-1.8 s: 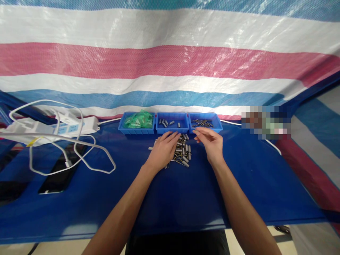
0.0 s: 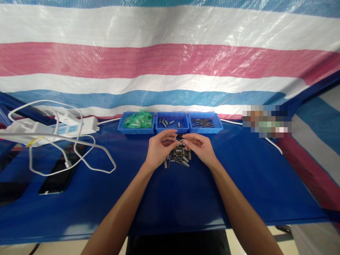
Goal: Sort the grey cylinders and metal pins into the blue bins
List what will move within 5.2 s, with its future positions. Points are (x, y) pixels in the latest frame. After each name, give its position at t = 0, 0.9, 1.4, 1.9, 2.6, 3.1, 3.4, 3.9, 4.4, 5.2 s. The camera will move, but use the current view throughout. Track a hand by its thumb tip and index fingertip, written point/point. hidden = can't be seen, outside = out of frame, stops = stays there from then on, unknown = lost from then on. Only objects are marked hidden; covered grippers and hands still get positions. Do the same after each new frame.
left hand: (181, 143)/(177, 132) (170, 144)/(174, 140) (171, 140)/(176, 138) (181, 141)/(179, 139) (173, 135)/(175, 131) (178, 140)/(176, 134) (180, 141)/(178, 136) (172, 146)/(182, 141) (171, 144)/(176, 142) (181, 141)/(179, 137)
right hand: (184, 142)/(183, 138) (197, 131)/(199, 125) (196, 132)/(196, 127) (190, 135)/(188, 132) (188, 137)/(185, 134) (185, 141)/(184, 135) (184, 142)/(183, 139) (201, 129)/(202, 125) (199, 130)/(199, 128) (187, 140)/(186, 136)

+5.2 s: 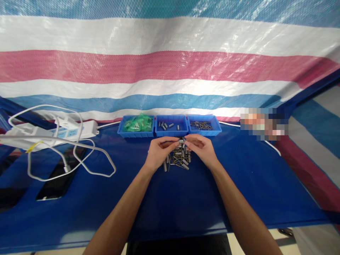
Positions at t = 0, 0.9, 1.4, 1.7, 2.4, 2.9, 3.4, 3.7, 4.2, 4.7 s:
grey cylinder: (181, 141) (178, 141) (177, 123) stops
left hand: (180, 144)/(179, 140) (177, 141)/(178, 140) (169, 142)/(175, 139) (172, 145)/(182, 139) (174, 143)/(177, 146) (179, 142)/(182, 144) (183, 140)/(184, 144) (182, 142)/(183, 144) (171, 145)/(174, 143) (169, 144)/(174, 144)
right hand: (186, 143)/(185, 139) (180, 143)/(181, 140) (183, 134)/(183, 126) (196, 136)/(192, 133) (188, 145)/(183, 142) (189, 144)/(183, 138) (187, 143)/(185, 135) (187, 142)/(186, 139) (203, 133)/(202, 127) (199, 135)/(197, 132)

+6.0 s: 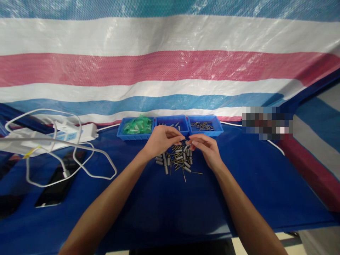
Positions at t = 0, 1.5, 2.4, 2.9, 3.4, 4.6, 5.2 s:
left hand: (186, 139)/(184, 140) (174, 147)/(174, 148) (175, 145)/(175, 147) (182, 141)/(183, 138) (181, 142)/(184, 139) (170, 144)/(177, 144) (182, 141)/(187, 141)
right hand: (192, 142)/(190, 138) (202, 134)/(204, 128) (200, 135)/(198, 133) (191, 142)/(190, 136) (189, 142)/(188, 139) (198, 135)/(198, 132) (192, 140)/(190, 136)

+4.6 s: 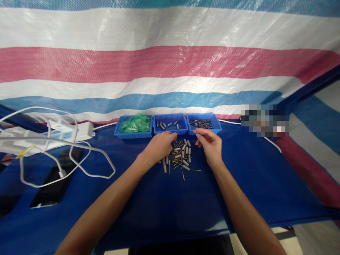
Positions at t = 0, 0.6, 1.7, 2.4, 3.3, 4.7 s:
left hand: (169, 143)/(175, 142) (181, 140)/(186, 139) (183, 139)/(183, 133) (175, 146)/(178, 143) (176, 143)/(184, 139) (187, 136)/(180, 145)
right hand: (197, 134)/(196, 131) (190, 138)/(189, 134) (187, 142)/(186, 137) (200, 131)/(201, 128) (196, 134)/(195, 132) (189, 140)/(189, 138)

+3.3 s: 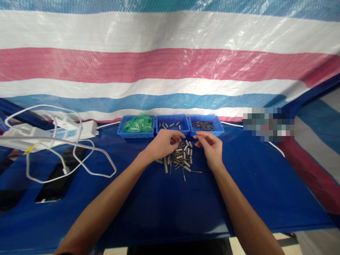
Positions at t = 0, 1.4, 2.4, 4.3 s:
left hand: (178, 143)/(186, 140) (189, 137)/(182, 146) (178, 143)/(183, 143) (175, 145)/(178, 148)
right hand: (198, 136)/(197, 133) (191, 142)/(191, 139) (198, 136)/(198, 132) (194, 137)/(193, 133)

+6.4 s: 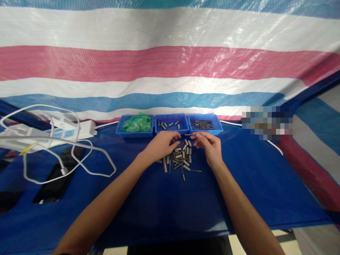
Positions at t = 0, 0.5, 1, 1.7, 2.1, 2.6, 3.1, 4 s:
left hand: (180, 143)/(182, 140) (174, 144)/(178, 144) (177, 142)/(183, 140) (187, 137)/(179, 145) (186, 135)/(178, 148) (190, 143)/(181, 148) (177, 146)/(177, 144) (183, 141)/(183, 142)
right hand: (197, 135)/(194, 134) (201, 133)/(198, 131) (198, 134)/(196, 132) (189, 142)/(188, 138) (191, 142)/(189, 138) (191, 142)/(189, 139) (203, 133)/(201, 126) (198, 135)/(196, 131)

